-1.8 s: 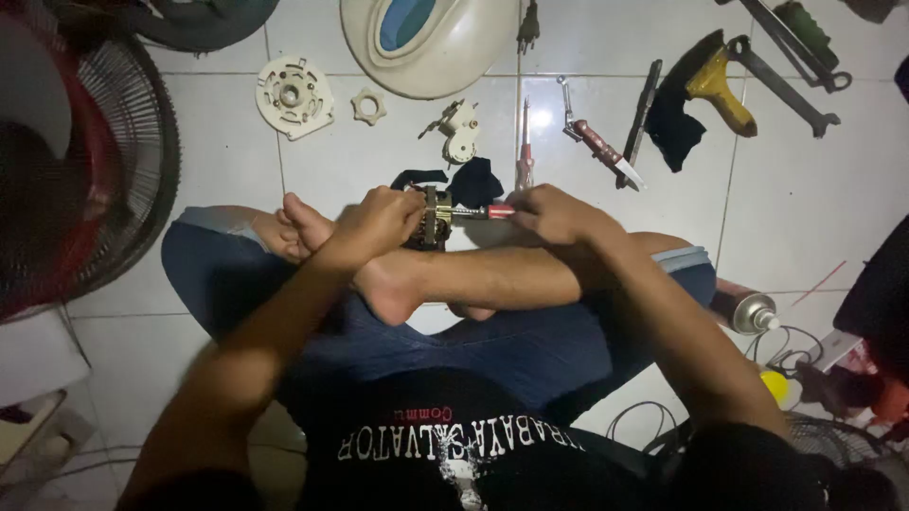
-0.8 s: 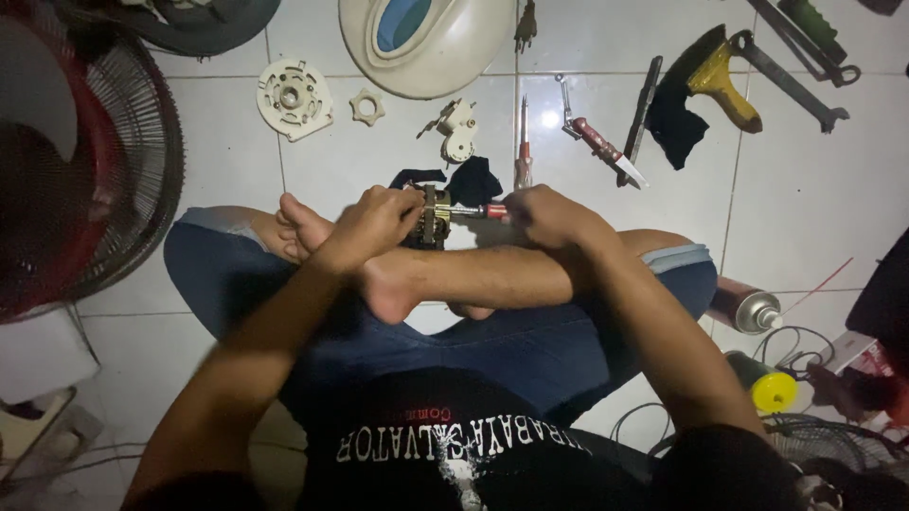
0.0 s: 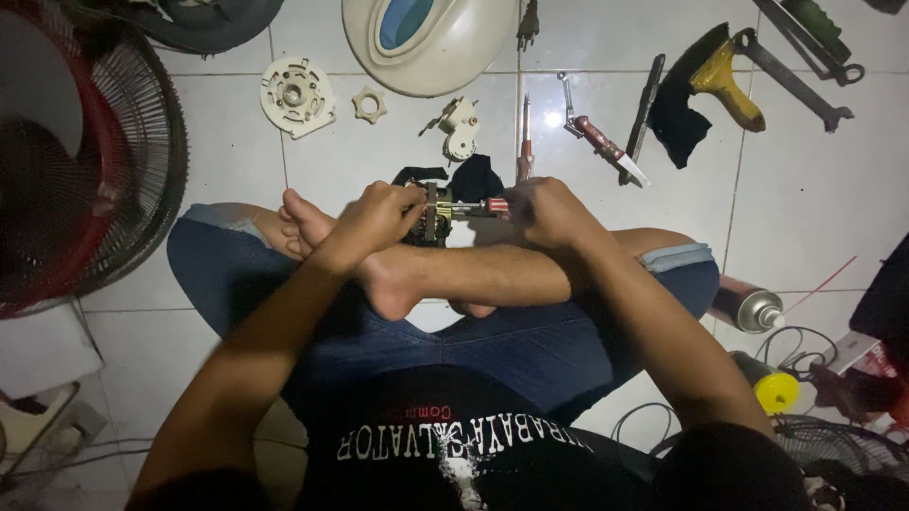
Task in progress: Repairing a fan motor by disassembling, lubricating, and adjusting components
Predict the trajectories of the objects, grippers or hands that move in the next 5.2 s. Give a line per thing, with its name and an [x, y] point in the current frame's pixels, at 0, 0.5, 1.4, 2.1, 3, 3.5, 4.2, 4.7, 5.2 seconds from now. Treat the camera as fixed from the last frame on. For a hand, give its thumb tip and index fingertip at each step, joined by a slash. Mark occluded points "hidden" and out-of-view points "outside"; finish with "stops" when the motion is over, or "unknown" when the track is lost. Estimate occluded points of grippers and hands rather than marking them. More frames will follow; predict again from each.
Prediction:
right hand: [522, 220]/[512, 208] [508, 216]/[505, 201] [503, 210]/[505, 200] [522, 226]/[511, 215] [501, 213]/[502, 211] [511, 222]/[508, 211] [501, 214]/[502, 206] stops

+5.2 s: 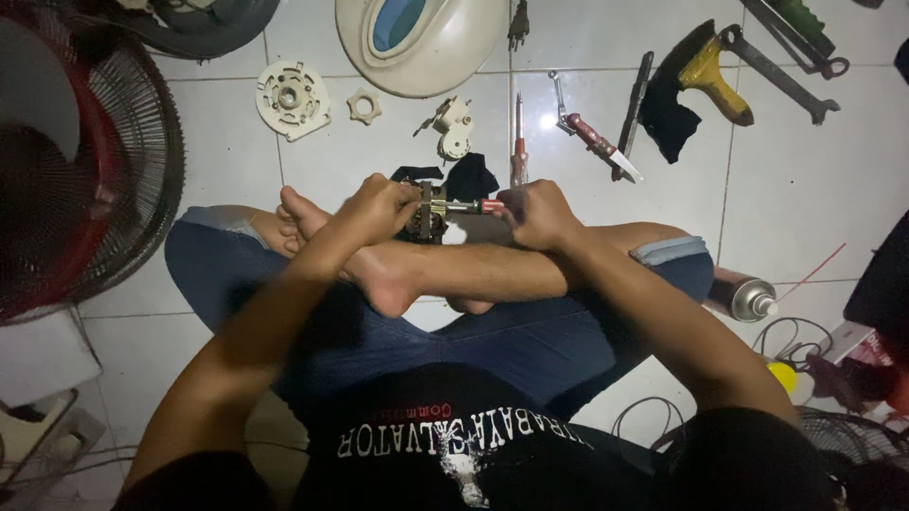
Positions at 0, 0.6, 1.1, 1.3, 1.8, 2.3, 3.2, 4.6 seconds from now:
red and black handled screwdriver: [491, 207] [492, 204] [490, 203] [491, 203] [489, 200] [493, 196] [544, 162] [544, 162]
red spray can with straw: [734, 292] [734, 292] [734, 292] [734, 292] [734, 292] [734, 292] [734, 292] [461, 308]
left hand: [414, 203]/[421, 203] [412, 207]/[419, 202] [414, 204]/[420, 202] [415, 202]/[418, 201] [410, 200]/[416, 200] [411, 202]/[419, 198] [410, 198]/[413, 189] [433, 194]/[434, 192]
right hand: [502, 210]/[498, 203] [503, 213]/[503, 205] [505, 218]/[501, 196] [507, 214]/[500, 197] [501, 210]/[500, 199] [507, 203]/[506, 192] [613, 143]/[644, 110] [447, 274]/[484, 216]

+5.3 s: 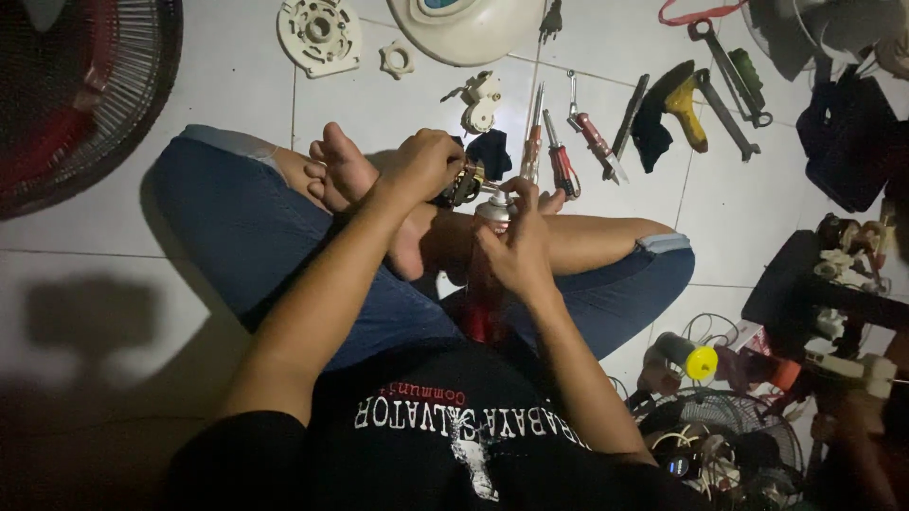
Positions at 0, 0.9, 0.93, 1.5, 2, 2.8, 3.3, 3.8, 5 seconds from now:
red spray can with straw: [489, 270] [487, 268] [487, 268] [486, 268] [486, 268] [486, 269] [488, 268] [487, 268] [801, 221]
right hand: [478, 228]/[503, 187] [475, 226]/[499, 185] [476, 226]/[501, 185] [476, 226]/[499, 183] [472, 225]/[500, 184] [473, 223]/[498, 184] [477, 225]/[498, 183] [478, 223]/[499, 181] [861, 225]/[863, 232]

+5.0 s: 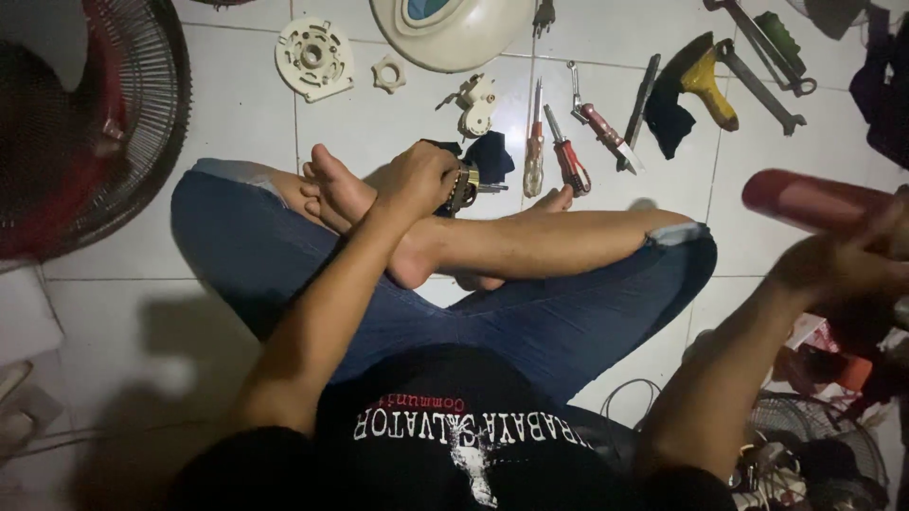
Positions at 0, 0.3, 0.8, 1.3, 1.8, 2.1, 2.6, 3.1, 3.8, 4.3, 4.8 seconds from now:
red and black handled screwdriver: [567, 155] [567, 155] [567, 155] [567, 155] [611, 132] [499, 143] [499, 145] [508, 141] [492, 133] [463, 123] [453, 118]
red spray can with straw: [827, 206] [744, 232] [740, 230] [731, 236] stops
left hand: [453, 171]/[450, 175] [446, 173]/[451, 172] [447, 168]/[449, 173] [447, 184]/[452, 178] [442, 178]/[444, 175] [440, 173]/[440, 164] [432, 179]/[437, 173] [432, 177]/[430, 176] [426, 179]/[429, 179] stops
right hand: [897, 208]/[901, 214] [775, 224]/[824, 238] [754, 218]/[814, 237] [616, 150]/[630, 134] [600, 157]/[606, 147] [470, 159]/[486, 138] [475, 159]/[488, 125] [479, 152]/[485, 132] [459, 154]/[478, 136] [457, 148]/[455, 130] [446, 145]/[453, 121]

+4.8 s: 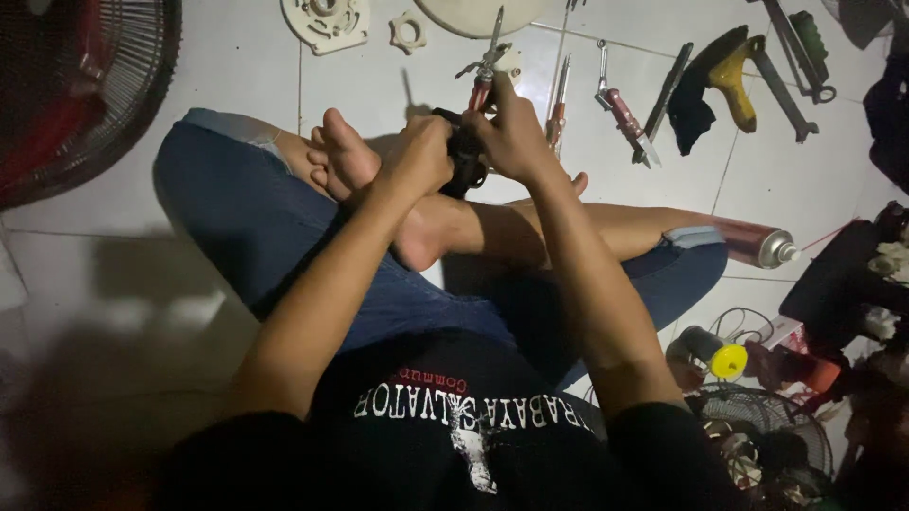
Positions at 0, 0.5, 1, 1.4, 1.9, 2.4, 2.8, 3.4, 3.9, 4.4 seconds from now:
red and black handled screwdriver: [481, 87] [499, 79] [504, 79] [501, 81] [500, 81] [499, 83] [516, 89] [551, 175] [542, 173] [541, 173]
left hand: [438, 149]/[445, 147] [440, 155]/[444, 141] [438, 155]/[441, 145] [436, 153]/[444, 147] [434, 152]/[442, 147] [437, 155]/[442, 144] [448, 157]/[454, 143] [459, 161]/[466, 151] stops
right hand: [471, 117]/[482, 90] [483, 96]/[492, 76] [481, 98]/[499, 74] [489, 102]/[498, 74] [482, 100]/[498, 76] [482, 107]/[496, 86] [504, 113]/[508, 89] [550, 180]/[546, 171] [540, 183]/[532, 171] [534, 180]/[530, 167]

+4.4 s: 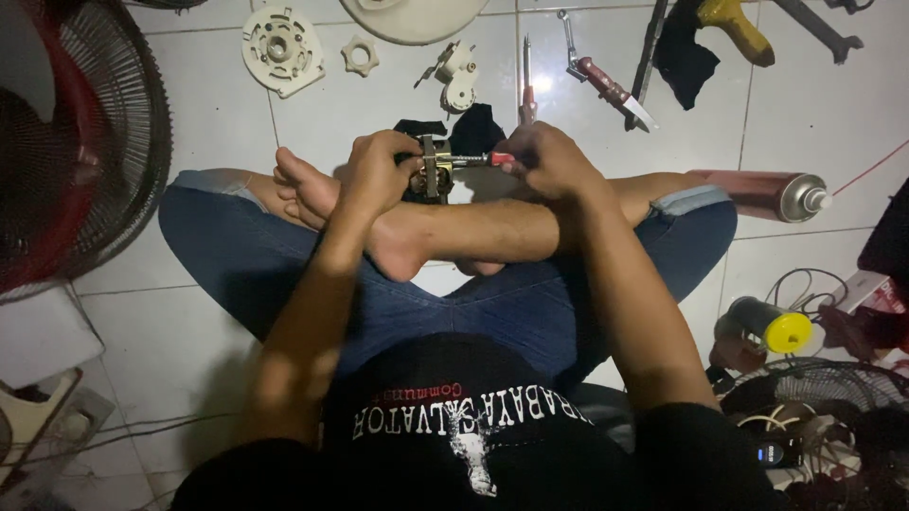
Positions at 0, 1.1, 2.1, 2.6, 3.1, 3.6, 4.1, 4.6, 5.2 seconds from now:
right hand: [498, 168]/[495, 155] [498, 173]/[488, 154] [523, 132]/[517, 150] [517, 147]/[518, 139] [513, 162]/[515, 153] [513, 175]/[508, 149] [511, 169]/[507, 155] [513, 165]/[512, 156] [520, 143]/[524, 169]

